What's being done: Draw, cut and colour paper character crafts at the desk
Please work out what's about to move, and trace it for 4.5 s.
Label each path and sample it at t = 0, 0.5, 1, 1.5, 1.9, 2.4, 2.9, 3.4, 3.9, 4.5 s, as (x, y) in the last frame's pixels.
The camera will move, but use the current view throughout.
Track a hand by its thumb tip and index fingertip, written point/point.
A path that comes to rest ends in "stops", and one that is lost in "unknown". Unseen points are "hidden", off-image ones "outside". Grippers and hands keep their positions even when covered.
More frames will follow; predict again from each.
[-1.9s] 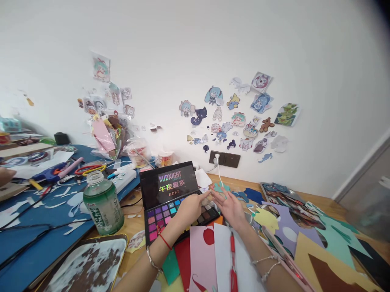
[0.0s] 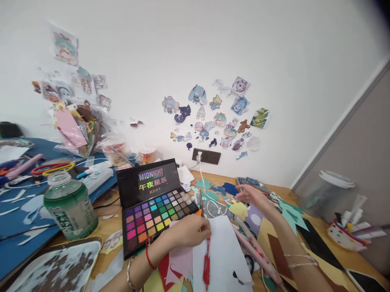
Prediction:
brown paper sheet: (283, 260) (283, 260) (311, 271) (303, 247) (231, 250) (214, 242) (213, 240) (215, 246) (214, 248) (218, 251)
left hand: (207, 232)/(204, 240) (210, 243)/(204, 252) (212, 248)/(208, 258) (228, 251)/(229, 251) (221, 226)/(225, 225) (211, 221)/(215, 220) (211, 221)/(215, 220) (216, 227)/(218, 224) (215, 228)/(217, 229) (214, 226)/(216, 227)
right hand: (249, 187)/(240, 191) (280, 215)/(272, 214) (286, 262)/(274, 224) (287, 227)/(290, 200) (233, 220)/(250, 201) (220, 237)/(216, 216) (221, 236)/(216, 216) (227, 237)/(222, 217) (228, 240)/(217, 220) (236, 236)/(232, 216)

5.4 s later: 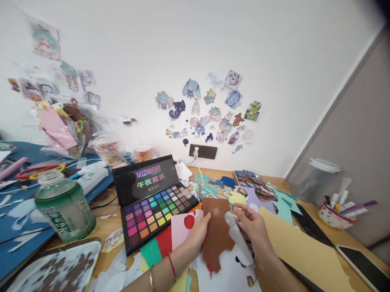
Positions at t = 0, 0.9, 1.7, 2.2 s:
pink hair straightener: (259, 238) (259, 238) (247, 226) (258, 215)
right hand: (233, 208)/(232, 205) (192, 190)/(187, 179) (249, 229)/(253, 236) (257, 215)/(256, 230)

